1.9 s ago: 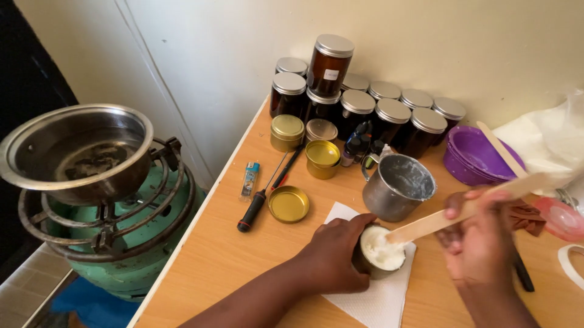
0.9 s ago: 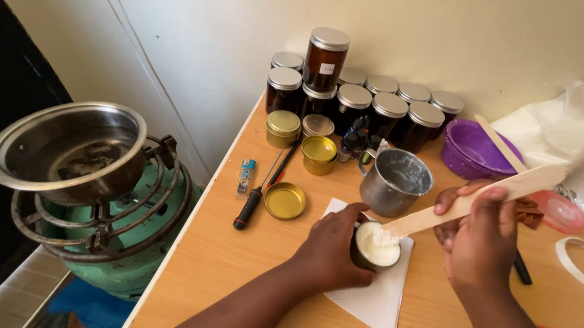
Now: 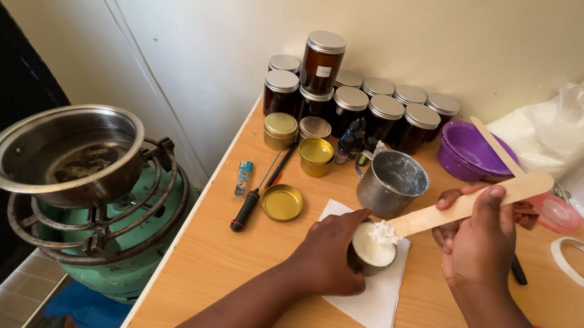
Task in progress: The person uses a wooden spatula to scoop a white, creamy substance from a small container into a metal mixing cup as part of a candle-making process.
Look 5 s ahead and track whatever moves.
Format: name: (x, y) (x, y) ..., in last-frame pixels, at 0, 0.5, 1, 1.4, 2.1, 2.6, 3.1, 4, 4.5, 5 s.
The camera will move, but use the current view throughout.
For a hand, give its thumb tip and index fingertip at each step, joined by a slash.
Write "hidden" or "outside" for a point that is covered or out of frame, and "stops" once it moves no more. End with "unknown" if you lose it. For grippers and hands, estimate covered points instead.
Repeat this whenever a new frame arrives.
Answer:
wooden spatula: (466, 207) (465, 205) (436, 207) (435, 215) (477, 190) (468, 194) (470, 190) (472, 203) (464, 198) (469, 201)
left hand: (359, 278)/(368, 211) (366, 280)/(364, 207) (368, 282)/(362, 205) (368, 281)/(362, 204) (367, 282)/(362, 206) (367, 283)/(362, 206) (364, 278)/(364, 207) (365, 277)/(365, 227) stops
right hand: (498, 185)/(468, 194) (486, 190)/(456, 196) (453, 184)/(432, 198) (449, 200)/(435, 204) (495, 184)/(484, 183) (500, 188)/(480, 187) (502, 180)/(479, 180) (478, 189)/(468, 191) (476, 181)/(466, 187) (482, 187)/(466, 193)

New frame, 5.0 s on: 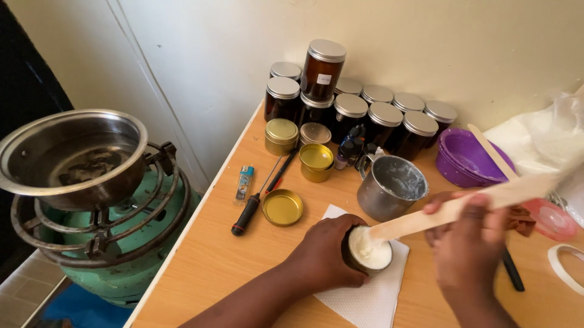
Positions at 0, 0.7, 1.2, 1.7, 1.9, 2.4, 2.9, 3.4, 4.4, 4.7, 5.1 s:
wooden spatula: (467, 207) (463, 212) (429, 204) (432, 210) (438, 219) (442, 227) (465, 222) (450, 216) (437, 225) (467, 217) (469, 224)
right hand: (479, 193)/(464, 199) (469, 198)/(458, 202) (443, 183)/(427, 193) (444, 190)/(431, 199) (449, 198)/(437, 206) (458, 214)/(449, 215) (466, 209)/(463, 208) (456, 201)/(448, 206) (455, 210)/(445, 213) (482, 200)/(471, 205) (469, 212)/(464, 213)

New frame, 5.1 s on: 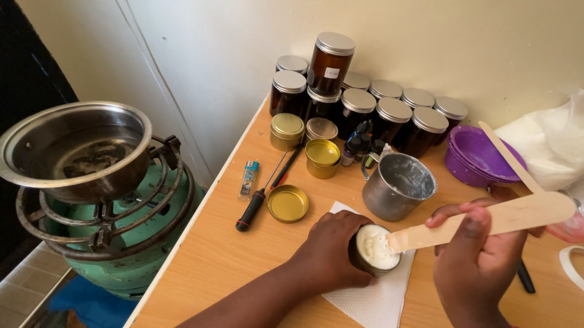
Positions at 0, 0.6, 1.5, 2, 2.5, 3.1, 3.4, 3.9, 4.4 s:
wooden spatula: (480, 223) (464, 221) (443, 227) (486, 220) (472, 224) (452, 229) (448, 232) (456, 229) (488, 207)
right hand: (481, 210)/(475, 211) (475, 208)/(463, 211) (459, 212)/(448, 216) (494, 205)/(485, 207) (476, 212)/(468, 213) (469, 216)/(456, 219) (465, 220)/(452, 222) (471, 214)/(461, 215) (497, 205)/(497, 203)

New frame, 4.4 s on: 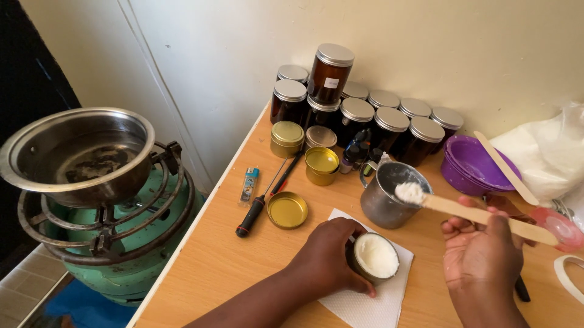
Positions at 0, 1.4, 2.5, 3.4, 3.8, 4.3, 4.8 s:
wooden spatula: (482, 216) (465, 208) (478, 222) (442, 215) (429, 212) (424, 215) (458, 218)
right hand: (491, 214)/(491, 212) (489, 204)/(469, 201) (483, 206)/(482, 206) (444, 205)/(434, 204) (441, 194)/(426, 199) (438, 195)/(425, 200) (474, 199)/(462, 200)

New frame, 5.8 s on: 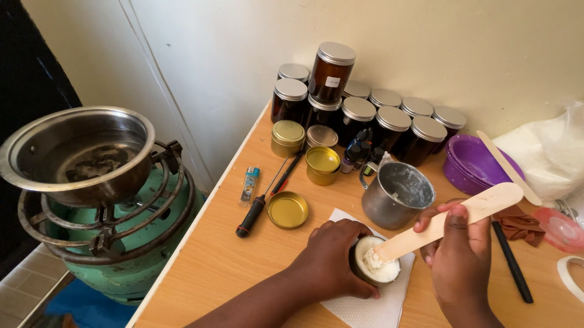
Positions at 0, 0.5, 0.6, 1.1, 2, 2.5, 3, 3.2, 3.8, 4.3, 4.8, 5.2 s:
wooden spatula: (447, 223) (432, 230) (433, 230) (477, 228) (457, 226) (438, 232) (479, 230) (477, 234) (449, 231) (436, 235) (486, 232) (478, 238)
left hand: (376, 299)/(371, 240) (375, 298)/(373, 241) (368, 296)/(375, 233) (372, 298)/(375, 239) (376, 303)/(373, 240) (376, 304)/(372, 239) (366, 293)/(370, 238) (375, 303)/(366, 237) (370, 299)/(370, 240) (373, 302)/(371, 240) (361, 293)/(373, 229) (372, 299)/(371, 224)
right hand: (460, 207)/(445, 212) (451, 209)/(437, 217) (453, 210)/(439, 217) (487, 211)/(476, 213) (463, 211)/(451, 216) (456, 214)/(440, 219) (491, 216)/(479, 216) (477, 221)/(470, 219) (461, 215)/(449, 219) (457, 218)/(441, 223) (506, 222)/(482, 219) (487, 236)/(460, 227)

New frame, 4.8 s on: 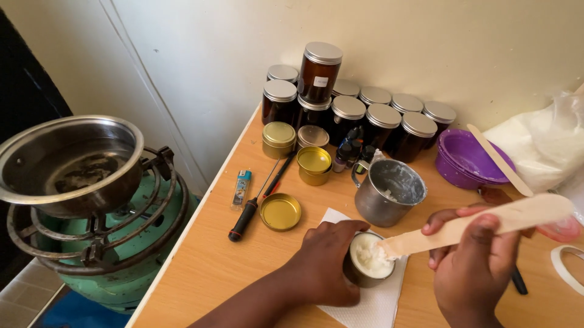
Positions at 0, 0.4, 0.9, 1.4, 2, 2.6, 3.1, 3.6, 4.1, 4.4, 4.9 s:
wooden spatula: (474, 227) (466, 233) (477, 237) (475, 233) (438, 215) (426, 226) (474, 223) (464, 232) (439, 217) (432, 217) (428, 225)
left hand: (355, 292)/(366, 228) (365, 298)/(364, 222) (367, 295)/(362, 219) (359, 293)/(363, 225) (359, 293)/(364, 235) (359, 292)/(364, 236) (367, 298)/(365, 212) (367, 293)/(362, 222) (366, 297)/(360, 237) stops
right hand: (493, 216)/(471, 214) (475, 231)/(450, 223) (485, 237)/(457, 228) (473, 226)/(457, 223) (444, 201)/(425, 210) (447, 205)/(428, 214) (493, 207)/(468, 210) (461, 222)/(442, 224) (444, 204)/(425, 212) (447, 200)/(427, 209) (446, 208)/(430, 215)

